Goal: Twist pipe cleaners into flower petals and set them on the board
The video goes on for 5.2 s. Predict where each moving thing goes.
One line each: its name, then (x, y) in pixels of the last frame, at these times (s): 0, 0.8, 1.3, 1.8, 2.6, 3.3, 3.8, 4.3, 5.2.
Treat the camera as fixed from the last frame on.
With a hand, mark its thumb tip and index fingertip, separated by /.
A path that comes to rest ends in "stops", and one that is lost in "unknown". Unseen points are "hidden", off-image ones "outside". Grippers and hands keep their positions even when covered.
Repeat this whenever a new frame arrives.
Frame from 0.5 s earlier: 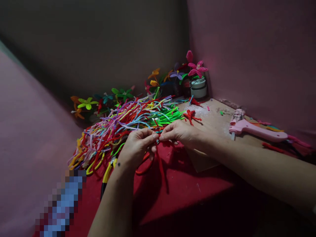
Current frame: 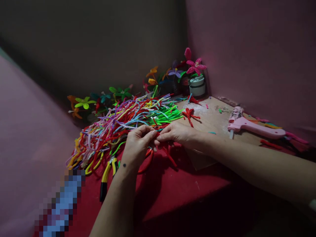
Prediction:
red pipe cleaner petal: (159, 135) (169, 126) (162, 125) (161, 130) (163, 131) (160, 126) (157, 127) (163, 127) (163, 128)
left hand: (158, 132)/(157, 134) (168, 141)/(176, 138) (160, 133)/(161, 130) (161, 136)/(162, 138) (162, 138)/(163, 136) (162, 132)/(156, 138) (164, 134)/(159, 136) (165, 138)/(164, 129) (162, 133)/(162, 135)
right hand: (157, 141)/(158, 145) (166, 123)/(169, 122) (163, 125)/(166, 125) (163, 132)/(163, 133) (162, 138)/(163, 139) (161, 130)/(162, 131) (159, 128)/(161, 131) (163, 122)/(164, 124) (161, 119)/(165, 125)

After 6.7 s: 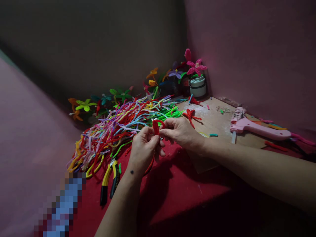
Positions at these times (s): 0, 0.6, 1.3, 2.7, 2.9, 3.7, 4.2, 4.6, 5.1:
red pipe cleaner petal: (157, 128) (158, 128) (157, 126) (160, 132) (161, 132) (162, 130) (160, 130) (162, 139) (158, 133)
left hand: (164, 136)/(161, 134) (165, 136)/(162, 133) (165, 135)/(163, 132) (162, 136)/(164, 141) (163, 135)/(164, 142) (164, 136)/(162, 143) (162, 137)/(159, 144) (164, 140)/(163, 151) (158, 137)/(157, 140)
right hand: (161, 131)/(162, 134) (160, 132)/(162, 137) (159, 126)/(160, 130) (160, 125)/(160, 127) (160, 124)/(161, 128) (162, 122)/(167, 128) (162, 119)/(162, 130) (160, 127)/(165, 135) (156, 134)/(163, 141)

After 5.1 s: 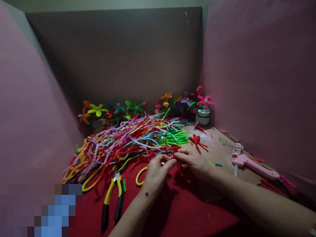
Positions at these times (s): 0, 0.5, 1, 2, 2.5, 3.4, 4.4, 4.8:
red pipe cleaner petal: (175, 155) (170, 166) (173, 170) (173, 155) (170, 156) (173, 155) (177, 157) (177, 159)
left hand: (176, 158)/(173, 161) (171, 159)/(170, 164) (176, 163)/(175, 168) (178, 158)/(173, 161) (177, 160)/(175, 161) (179, 161)/(177, 163) (175, 164)/(177, 167) (175, 165)/(177, 167)
right hand: (175, 155)/(179, 163) (171, 169)/(174, 178) (173, 171)/(175, 178) (176, 166)/(178, 166) (176, 162)/(175, 162) (178, 160)/(177, 163) stops

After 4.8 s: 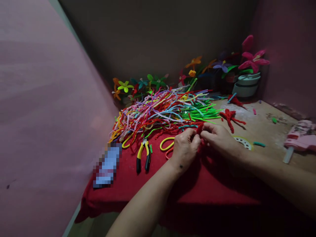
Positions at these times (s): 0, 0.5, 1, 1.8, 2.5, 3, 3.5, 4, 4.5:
red pipe cleaner petal: (199, 130) (194, 128) (193, 127) (196, 133) (205, 120) (207, 119) (197, 128) (198, 133) (203, 122)
scissors with red and yellow handles: (172, 144) (172, 144) (172, 144) (172, 144) (172, 144) (172, 144) (172, 144) (172, 144) (182, 139)
left hand: (197, 136)/(200, 138) (197, 134)/(196, 138) (199, 131)/(197, 130) (199, 130)/(197, 133) (208, 134)/(207, 141) (209, 144)/(203, 144) (202, 130)/(198, 130) (195, 129)/(195, 132) (180, 141)/(175, 141)
right hand: (202, 134)/(202, 136) (197, 133)/(199, 137) (195, 135)/(199, 139) (195, 140)/(202, 146) (203, 124)/(203, 129) (205, 122)/(210, 129) (196, 136)/(202, 141) (195, 142)/(203, 145) (201, 127)/(208, 129)

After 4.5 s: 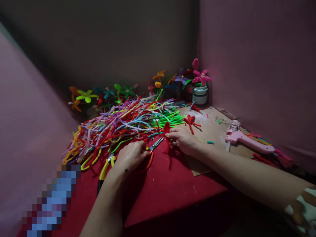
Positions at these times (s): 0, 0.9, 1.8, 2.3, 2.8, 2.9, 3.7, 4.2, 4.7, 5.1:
red pipe cleaner petal: (167, 130) (171, 124) (166, 130) (166, 129) (155, 137) (155, 138) (157, 144) (157, 144) (157, 142) (155, 141)
scissors with red and yellow handles: (150, 149) (147, 139) (157, 144) (150, 145) (154, 152) stops
left hand: (149, 152)/(144, 152) (150, 147)/(150, 139) (153, 150)/(156, 145) (150, 149)/(146, 150) (160, 139)/(161, 138) (161, 139)/(163, 140) (162, 137)/(163, 142) (163, 138)/(163, 140) (153, 134)/(153, 135) (157, 135)/(157, 135)
right hand: (165, 136)/(171, 137) (172, 128)/(175, 128) (167, 138)/(170, 135) (166, 134)/(169, 134) (162, 145)/(163, 147) (161, 146)/(163, 150) (160, 147)/(159, 150) (160, 150)/(159, 153) stops

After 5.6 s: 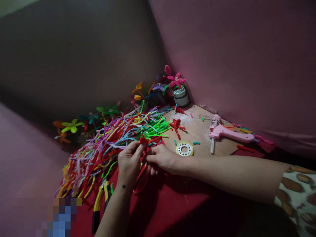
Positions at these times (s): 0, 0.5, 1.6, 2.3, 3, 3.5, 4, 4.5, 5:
red pipe cleaner petal: (144, 143) (175, 124) (175, 124) (175, 124) (175, 124) (175, 124) (175, 124) (175, 124) hidden
long red pipe cleaner: hidden hidden hidden hidden (99, 156) (115, 148) (148, 147) (149, 146) (155, 142)
left hand: (147, 146)/(147, 147) (171, 113)/(169, 119) (135, 156)/(138, 159) (95, 171)/(96, 172) (86, 162)/(87, 161) (100, 157)/(105, 157) (143, 160)/(146, 159) (143, 160)/(142, 167) (141, 160)/(139, 167)
right hand: (144, 160)/(147, 164) (153, 172)/(148, 174) (147, 179)/(146, 186) (147, 180)/(148, 186) (147, 180)/(148, 186) (140, 170)/(143, 177) (146, 141)/(146, 145) (152, 134)/(151, 139) (166, 114)/(167, 115)

